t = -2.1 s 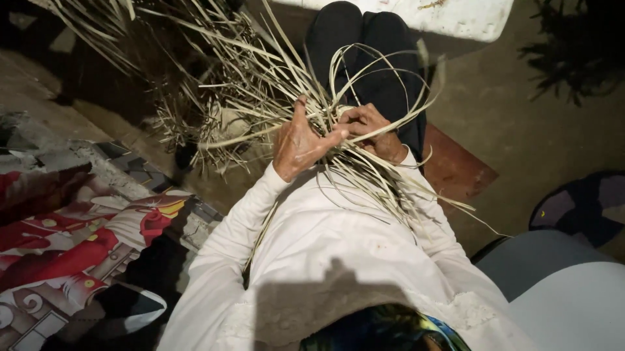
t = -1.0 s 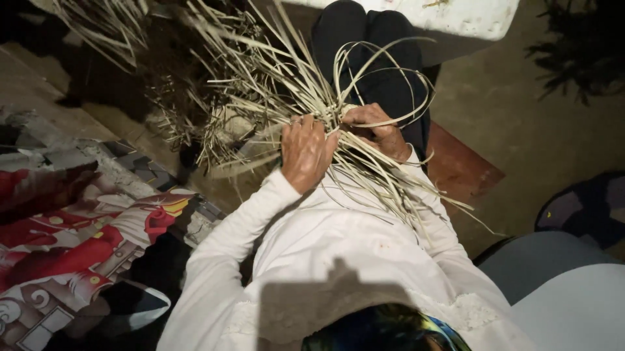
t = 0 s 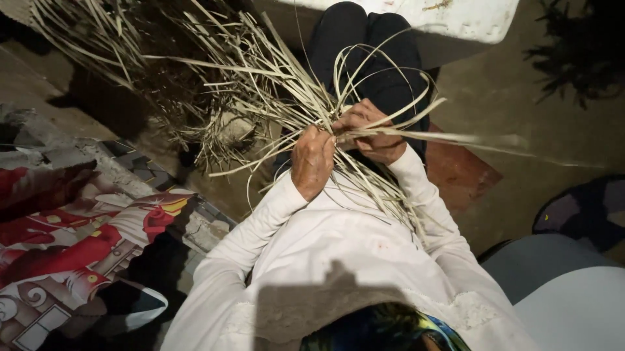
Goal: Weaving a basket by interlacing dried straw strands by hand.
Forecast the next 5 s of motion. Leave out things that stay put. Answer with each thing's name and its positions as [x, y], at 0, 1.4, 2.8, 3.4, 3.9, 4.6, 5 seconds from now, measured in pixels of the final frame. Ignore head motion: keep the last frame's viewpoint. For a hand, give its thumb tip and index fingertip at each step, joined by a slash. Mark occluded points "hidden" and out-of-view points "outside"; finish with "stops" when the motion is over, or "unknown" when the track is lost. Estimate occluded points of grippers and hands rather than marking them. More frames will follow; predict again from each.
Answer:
left hand: [333, 137]/[330, 147] [334, 138]/[340, 136] [346, 133]/[342, 138] [338, 130]/[346, 130] [341, 126]/[337, 137] [340, 130]/[340, 134] [342, 127]/[339, 128]
right hand: [346, 133]/[337, 128] [348, 136]/[340, 127] [341, 125]/[353, 124] [348, 124]/[345, 116] [350, 131]/[354, 130] [344, 127]/[347, 122] [379, 144]/[370, 143]

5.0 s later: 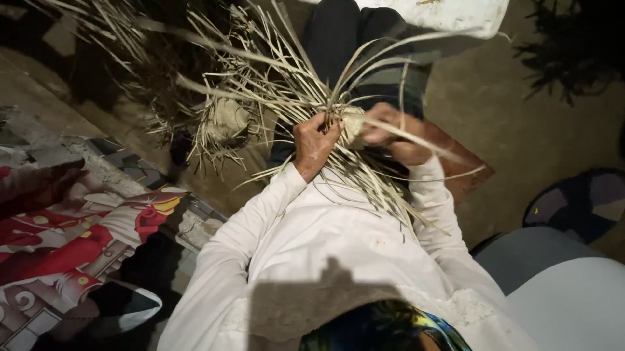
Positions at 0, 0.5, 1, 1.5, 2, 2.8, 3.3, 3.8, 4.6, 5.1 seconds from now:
left hand: [340, 123]/[337, 125] [338, 129]/[340, 122] [334, 114]/[330, 108] [332, 111]/[330, 127] [329, 133]/[320, 141] [333, 135]/[334, 136] [329, 129]/[328, 131] [336, 129]/[336, 128] stops
right hand: [378, 141]/[368, 139] [352, 132]/[348, 123] [395, 147]/[399, 136] [344, 128]/[343, 121] [351, 127]/[342, 116] [340, 134]/[336, 127] [343, 133]/[339, 126] [343, 131]/[345, 126] [349, 128]/[348, 124] [344, 125]/[350, 121]

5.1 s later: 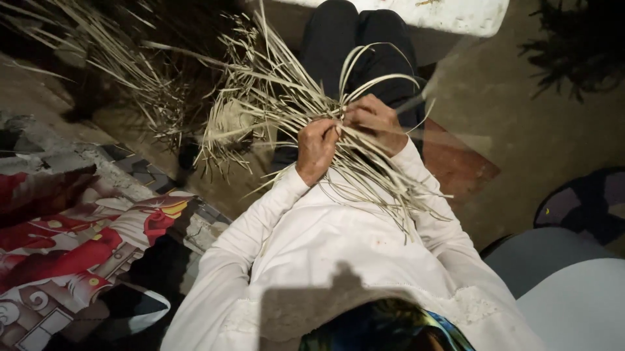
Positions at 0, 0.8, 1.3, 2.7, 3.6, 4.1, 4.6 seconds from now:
partly woven straw basket with long loose strands: [343, 120] [342, 120] [343, 120] [353, 115] [355, 113] [361, 115] [357, 107]
left hand: [334, 126]/[340, 129] [336, 128]/[335, 136] [345, 128]/[342, 136] [353, 109]/[345, 115] [353, 115]/[345, 113] [350, 105]/[345, 119] [341, 120]/[338, 112]
right hand: [343, 126]/[349, 122] [340, 124]/[346, 121] [341, 118]/[349, 119] [385, 151]/[373, 132] [353, 116]/[360, 113] [320, 171]/[329, 168] [330, 152]/[319, 148]

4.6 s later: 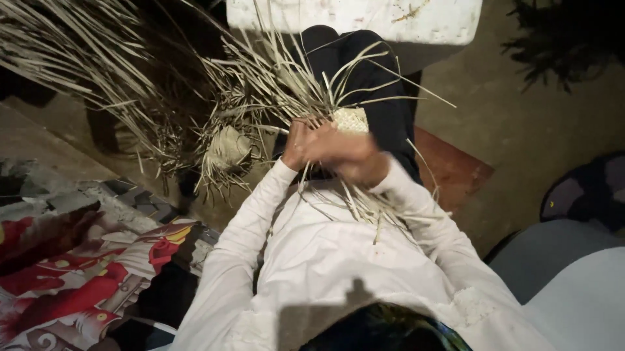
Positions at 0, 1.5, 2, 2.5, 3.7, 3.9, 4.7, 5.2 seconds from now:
partly woven straw basket with long loose strands: [344, 123] [332, 131] [333, 131] [332, 131] [338, 131] stops
left hand: [332, 136]/[328, 128] [323, 136]/[319, 134] [328, 137]/[329, 135] [326, 133]/[330, 133] [334, 134]/[338, 139] [330, 138]/[336, 133] [334, 134]/[338, 138] [338, 130]/[335, 133]
right hand: [320, 167]/[309, 164] [330, 145]/[333, 142] [339, 145]/[335, 135] [330, 137]/[339, 133] [332, 127]/[341, 126] [333, 129]/[340, 126] [338, 127]/[344, 127] [418, 166]/[406, 143]

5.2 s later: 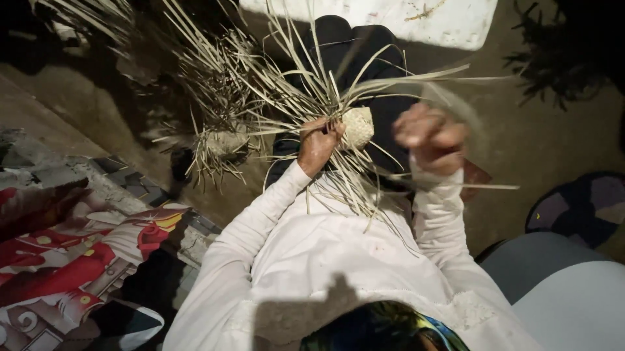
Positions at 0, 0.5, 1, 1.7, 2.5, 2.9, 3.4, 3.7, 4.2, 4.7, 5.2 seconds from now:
partly woven straw basket with long loose strands: [350, 127] [346, 126] [348, 126] [342, 124] [345, 126] [341, 126] [339, 127] [338, 127] [334, 129] [337, 126] [340, 125]
left hand: [345, 125]/[341, 128] [342, 130]/[338, 131] [339, 123]/[331, 104] [331, 130]/[331, 114] [331, 138]/[329, 142] [329, 137]/[331, 140] [329, 136]/[332, 139] [329, 134]/[331, 138] [326, 127]/[325, 126] [329, 128]/[325, 139] [333, 132]/[333, 130]
right hand: [428, 166]/[420, 142] [350, 134]/[342, 125] [377, 141]/[377, 139] [349, 131]/[343, 117] [368, 131]/[361, 121] [345, 139]/[349, 140] [337, 138]/[336, 130] [331, 129]/[326, 127] [340, 145]/[337, 133] [334, 145]/[336, 138] [335, 117]/[345, 122]

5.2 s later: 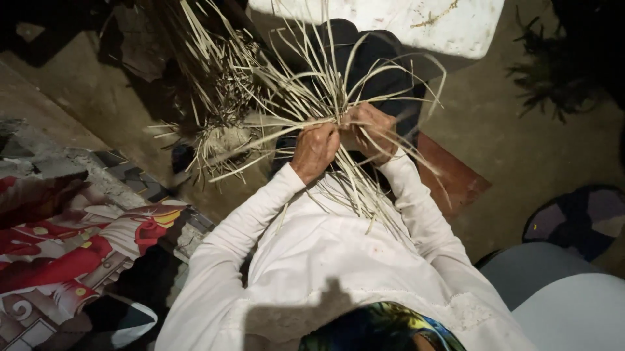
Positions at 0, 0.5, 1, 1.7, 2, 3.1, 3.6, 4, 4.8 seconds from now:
left hand: [336, 134]/[337, 131] [332, 125]/[335, 127] [340, 133]/[343, 133] [339, 130]/[344, 128] [334, 129]/[339, 130] [342, 134]/[348, 134] [340, 129]/[339, 138] [331, 118]/[331, 122] [334, 131]/[328, 137]
right hand: [340, 119]/[348, 124] [355, 151]/[346, 135] [337, 129]/[345, 120] [347, 133]/[348, 120] [347, 146]/[348, 135] [345, 125]/[350, 124] [350, 143]/[354, 139] [351, 173]/[345, 167] [352, 171]/[345, 159]

